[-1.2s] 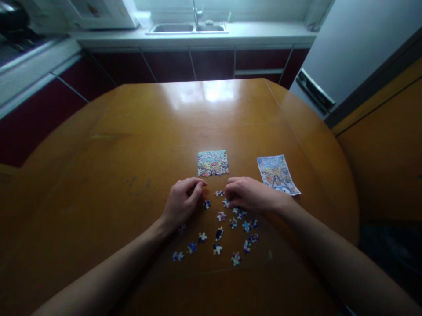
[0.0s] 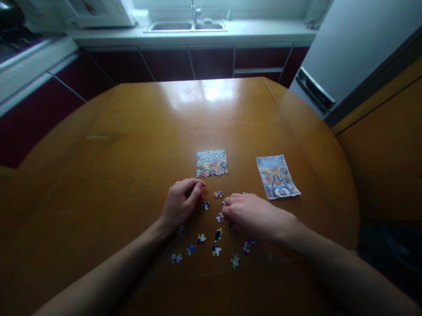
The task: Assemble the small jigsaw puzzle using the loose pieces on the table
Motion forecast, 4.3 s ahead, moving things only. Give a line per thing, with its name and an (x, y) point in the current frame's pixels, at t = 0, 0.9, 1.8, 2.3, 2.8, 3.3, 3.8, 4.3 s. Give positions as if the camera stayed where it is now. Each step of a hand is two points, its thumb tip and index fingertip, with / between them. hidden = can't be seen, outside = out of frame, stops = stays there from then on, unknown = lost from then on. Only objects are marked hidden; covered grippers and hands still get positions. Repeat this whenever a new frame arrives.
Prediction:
teal and dark blue jigsaw piece: hidden hidden hidden (218, 197) (214, 193) (224, 178) stops
left hand: (201, 184)/(205, 188) (201, 185)/(205, 188) (212, 198)/(213, 196) (212, 201)/(213, 196) (211, 197)/(209, 191) (200, 188)/(206, 187) stops
right hand: (233, 222)/(229, 224) (232, 216)/(231, 222) (224, 203)/(220, 208) (220, 190)/(219, 184) (219, 197)/(219, 199) (227, 178)/(225, 181) (229, 176)/(227, 179) (232, 175)/(224, 180)

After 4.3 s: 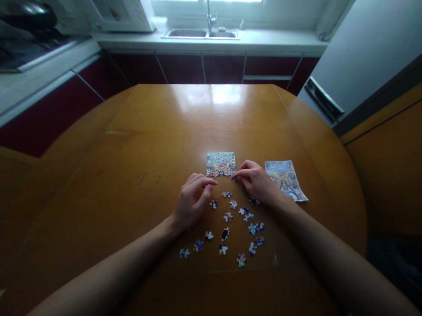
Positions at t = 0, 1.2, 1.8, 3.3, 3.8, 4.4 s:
right hand: (240, 177)/(232, 181) (250, 170)/(242, 173) (240, 176)/(233, 179) (250, 171)/(246, 176) stops

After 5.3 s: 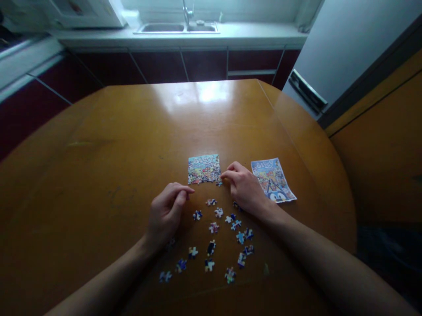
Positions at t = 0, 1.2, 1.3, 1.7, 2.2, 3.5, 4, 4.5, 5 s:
blue and white jigsaw piece: (235, 205) (235, 205) (235, 205) (235, 205) (235, 205) (228, 199) (213, 184) stops
left hand: (185, 192)/(192, 195) (185, 191)/(192, 194) (184, 191)/(192, 194) (185, 191)/(192, 194) (186, 191)/(193, 194) (193, 195)/(198, 196) stops
right hand: (228, 177)/(220, 182) (234, 174)/(224, 176) (236, 173)/(226, 175) (236, 172)/(228, 173) (236, 173)/(229, 175) (236, 197)/(231, 202) (217, 183)/(215, 186) (220, 185)/(215, 185) (219, 187)/(214, 190)

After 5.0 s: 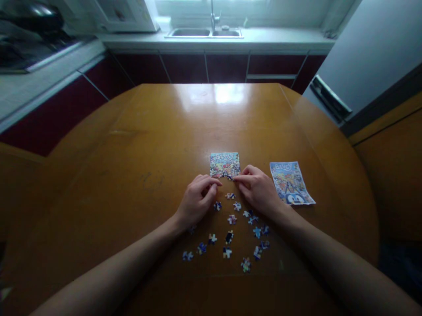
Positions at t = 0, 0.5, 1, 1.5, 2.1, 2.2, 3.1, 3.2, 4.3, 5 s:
right hand: (239, 182)/(233, 184) (240, 181)/(233, 183) (241, 178)/(232, 180) (243, 178)/(233, 180) (237, 182)/(228, 180) (240, 182)/(229, 178) (253, 176)/(244, 168) stops

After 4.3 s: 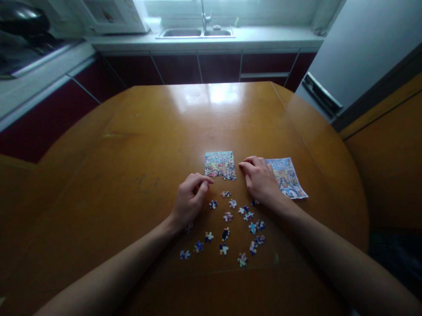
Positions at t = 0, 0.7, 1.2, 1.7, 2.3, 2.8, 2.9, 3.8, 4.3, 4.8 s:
left hand: (207, 182)/(212, 185) (207, 182)/(212, 185) (205, 186)/(204, 165) (206, 186)/(207, 169) (205, 184)/(206, 170) (200, 183)/(204, 172) (200, 182)/(204, 171) (204, 183)/(210, 177) (205, 184)/(211, 182) (205, 186)/(212, 184)

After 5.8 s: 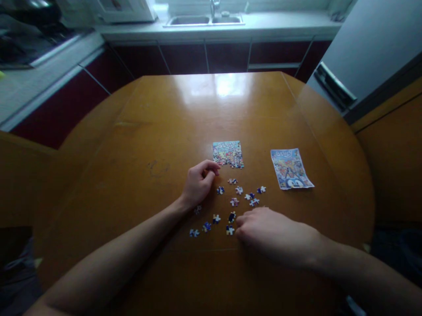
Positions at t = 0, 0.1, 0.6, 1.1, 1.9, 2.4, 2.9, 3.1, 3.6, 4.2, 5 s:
green and pink jigsaw piece: (249, 238) (249, 238) (249, 238) (240, 213) (228, 175) (226, 170) (227, 167) (228, 164) stops
left hand: (213, 172)/(220, 170) (213, 172)/(219, 170) (213, 172)/(219, 170) (213, 172)/(219, 171) (230, 183)/(226, 176) (227, 177)/(225, 172) (225, 174)/(224, 169) (214, 164)/(220, 166) stops

